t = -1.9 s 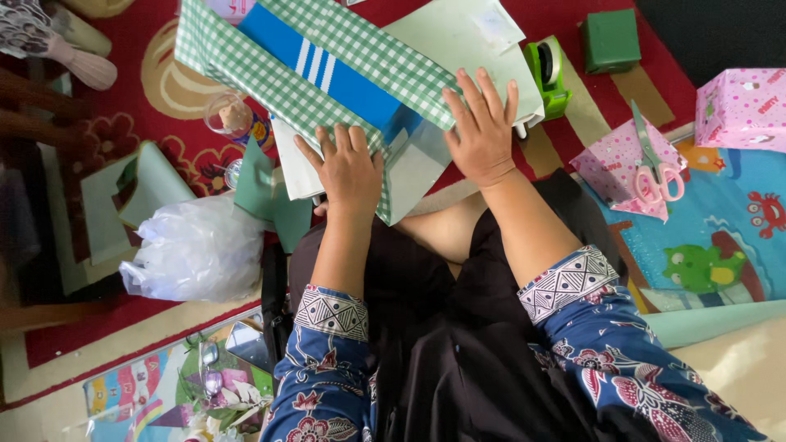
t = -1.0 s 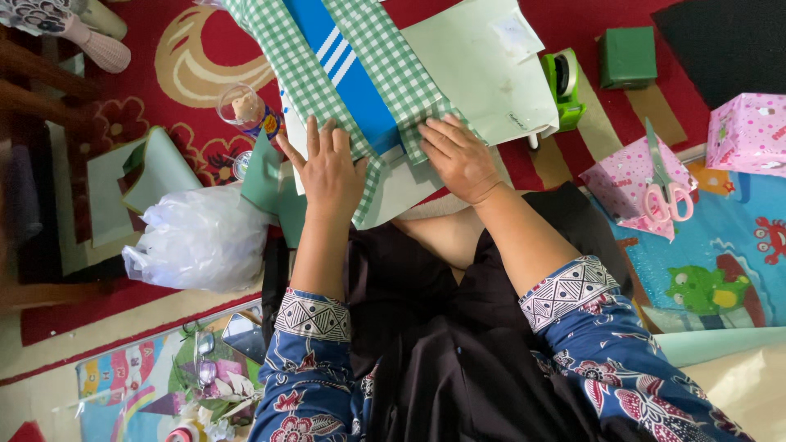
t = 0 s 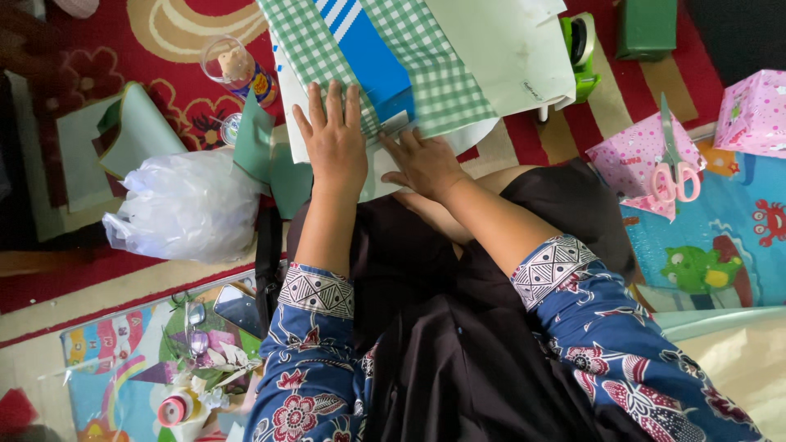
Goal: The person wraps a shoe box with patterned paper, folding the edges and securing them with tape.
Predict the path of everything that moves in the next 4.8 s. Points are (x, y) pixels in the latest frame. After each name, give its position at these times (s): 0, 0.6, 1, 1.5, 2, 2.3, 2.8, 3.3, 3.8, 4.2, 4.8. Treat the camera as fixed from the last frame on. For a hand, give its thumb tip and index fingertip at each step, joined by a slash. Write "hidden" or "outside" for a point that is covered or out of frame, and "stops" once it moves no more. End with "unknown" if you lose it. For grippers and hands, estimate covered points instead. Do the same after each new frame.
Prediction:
blue shoe box with white stripes: (355, 41) (350, 37) (351, 32) (345, 20) (341, 19) (347, 25) (352, 31) (352, 31) (355, 35) stops
green gingham wrapping paper: (414, 47) (411, 46) (411, 39) (399, 21) (391, 13) (403, 24) (412, 35) (412, 36) (414, 42) stops
left hand: (354, 132)/(354, 86) (350, 122)/(353, 89) (342, 135)/(355, 92) (350, 141)/(352, 95) (381, 143)/(353, 103) (382, 147)/(353, 103) (380, 157)/(355, 99) (376, 153)/(356, 97) (370, 149)/(355, 96) stops
right hand: (371, 184)/(370, 132) (373, 184)/(370, 139) (371, 200)/(371, 174) (426, 154)/(436, 97) (417, 130)/(422, 93) (411, 151)/(410, 145) (388, 159)/(404, 150) (378, 135)/(384, 138) (385, 145)/(387, 154) stops

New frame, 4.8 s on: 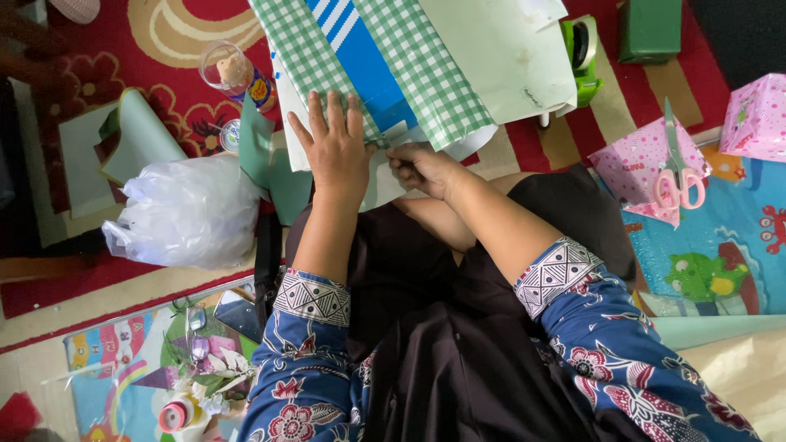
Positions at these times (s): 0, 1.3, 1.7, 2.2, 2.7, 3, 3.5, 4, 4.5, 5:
left hand: (369, 154)/(351, 101) (359, 127)/(351, 89) (342, 114)/(351, 95) (342, 110)/(352, 98) (344, 110)/(351, 98) (362, 139)/(351, 91) (346, 108)/(352, 96) stops
right hand: (380, 150)/(387, 155) (371, 148)/(386, 139) (377, 139)/(386, 140) (378, 138)/(384, 142) (377, 143)/(381, 143) (374, 143)/(379, 140) (382, 143)/(389, 150) stops

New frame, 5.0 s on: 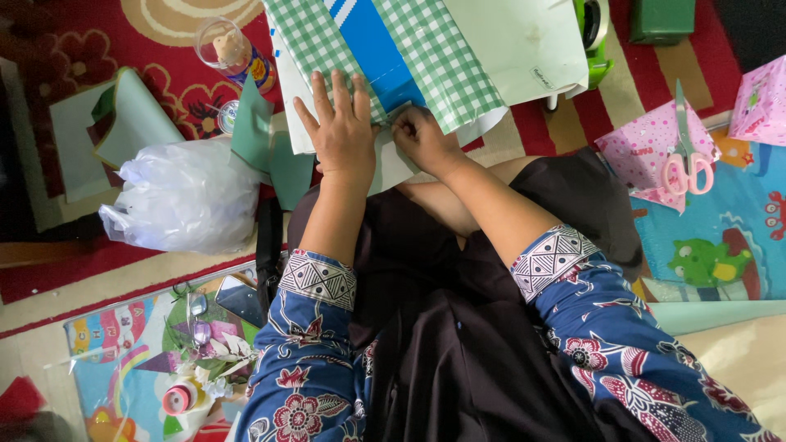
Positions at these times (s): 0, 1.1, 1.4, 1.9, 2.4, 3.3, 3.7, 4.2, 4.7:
blue shoe box with white stripes: (365, 31) (353, 15) (354, 19) (355, 19) outside stops
green gingham wrapping paper: (430, 39) (419, 21) (419, 25) (418, 25) outside stops
left hand: (345, 96)/(356, 83) (354, 99)/(347, 69) (371, 128)/(351, 73) (354, 95)/(354, 73) (352, 100)/(355, 78) (357, 104)/(360, 82) (359, 105)/(361, 83) (360, 109)/(363, 88) (362, 110)/(364, 90)
right hand: (388, 129)/(394, 136) (388, 128)/(390, 125) (389, 127)/(391, 126) (414, 111)/(421, 103) (400, 130)/(403, 116) (403, 128)/(408, 126) (406, 127)/(410, 128) (415, 121)/(417, 123) (425, 116)/(427, 111)

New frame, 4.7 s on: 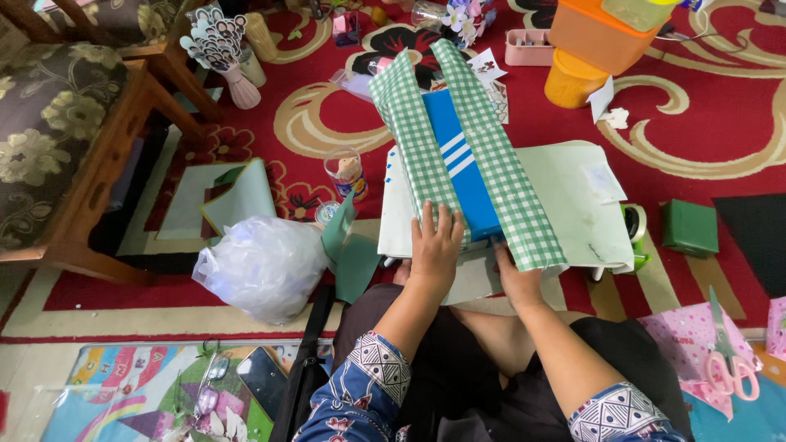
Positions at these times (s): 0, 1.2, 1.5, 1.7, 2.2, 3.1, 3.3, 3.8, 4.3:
blue shoe box with white stripes: (459, 162) (461, 162) (461, 162) (461, 162) (462, 164) (462, 170) (462, 170) (464, 174) (468, 184)
green gingham wrapping paper: (493, 156) (494, 157) (495, 157) (494, 156) (497, 160) (504, 177) (503, 177) (505, 182) (512, 194)
right hand: (497, 251)/(499, 248) (510, 240)/(512, 227) (502, 240)/(509, 227) (496, 243)/(502, 231) (493, 249)/(500, 242) (484, 244)/(485, 243) (481, 242)/(487, 243) (480, 245)/(488, 246) (485, 258)/(488, 257)

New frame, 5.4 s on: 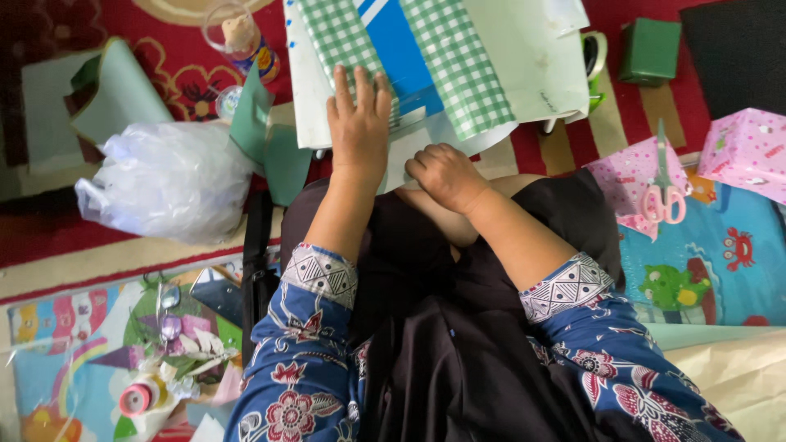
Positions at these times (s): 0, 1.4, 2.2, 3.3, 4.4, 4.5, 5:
blue shoe box with white stripes: (389, 32) (371, 2) stops
green gingham wrapping paper: (450, 41) outside outside outside outside stops
left hand: (368, 95)/(380, 80) (373, 108)/(379, 82) (372, 101)/(378, 78) (381, 119)/(382, 85) (370, 108)/(376, 83) stops
right hand: (419, 176)/(420, 179) (612, 69)/(628, 77) (597, 89)/(602, 102) (591, 98)/(611, 95) (587, 99)/(604, 99) (588, 104)/(601, 104) (585, 107)/(605, 114)

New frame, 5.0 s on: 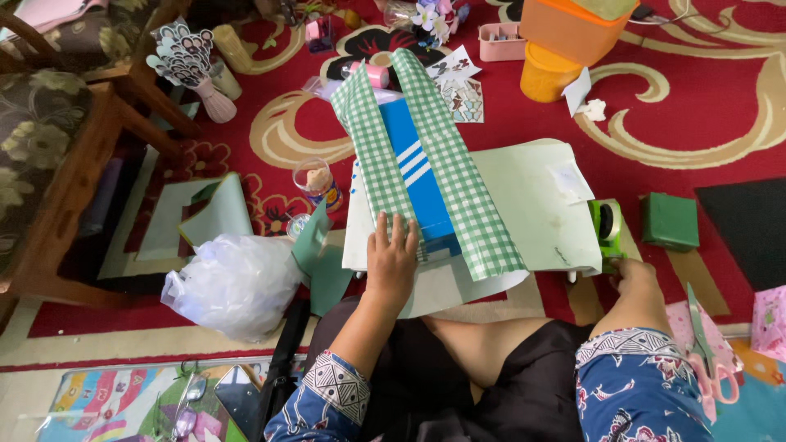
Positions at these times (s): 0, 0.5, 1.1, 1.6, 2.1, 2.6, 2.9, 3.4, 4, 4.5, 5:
green gingham wrapping paper: (450, 165) (449, 164) (444, 166) (449, 171) (458, 180) (451, 168) (453, 167) (456, 170) (462, 177) stops
piece of clear tape: hidden (615, 263) (599, 199) (431, 255) (437, 248) (439, 250) (440, 248) (438, 249) hidden hidden hidden
left hand: (405, 246)/(413, 228) (409, 245)/(414, 228) (411, 238)/(413, 223) (408, 240)/(416, 224) (410, 237)/(416, 222) (410, 237)/(416, 221) (412, 238)/(417, 219) (407, 237)/(416, 224) (411, 254)/(415, 225) (425, 274)/(385, 229) (367, 250)/(373, 235)
right hand: (605, 262)/(627, 270) (610, 272)/(640, 278) (584, 202)/(617, 199) (430, 266)/(435, 264) (429, 262)/(442, 253) (424, 261)/(445, 253) (426, 260)/(446, 256) (431, 263)/(453, 253) (424, 318)/(437, 313) (577, 266)/(565, 232) (547, 240)/(489, 230)

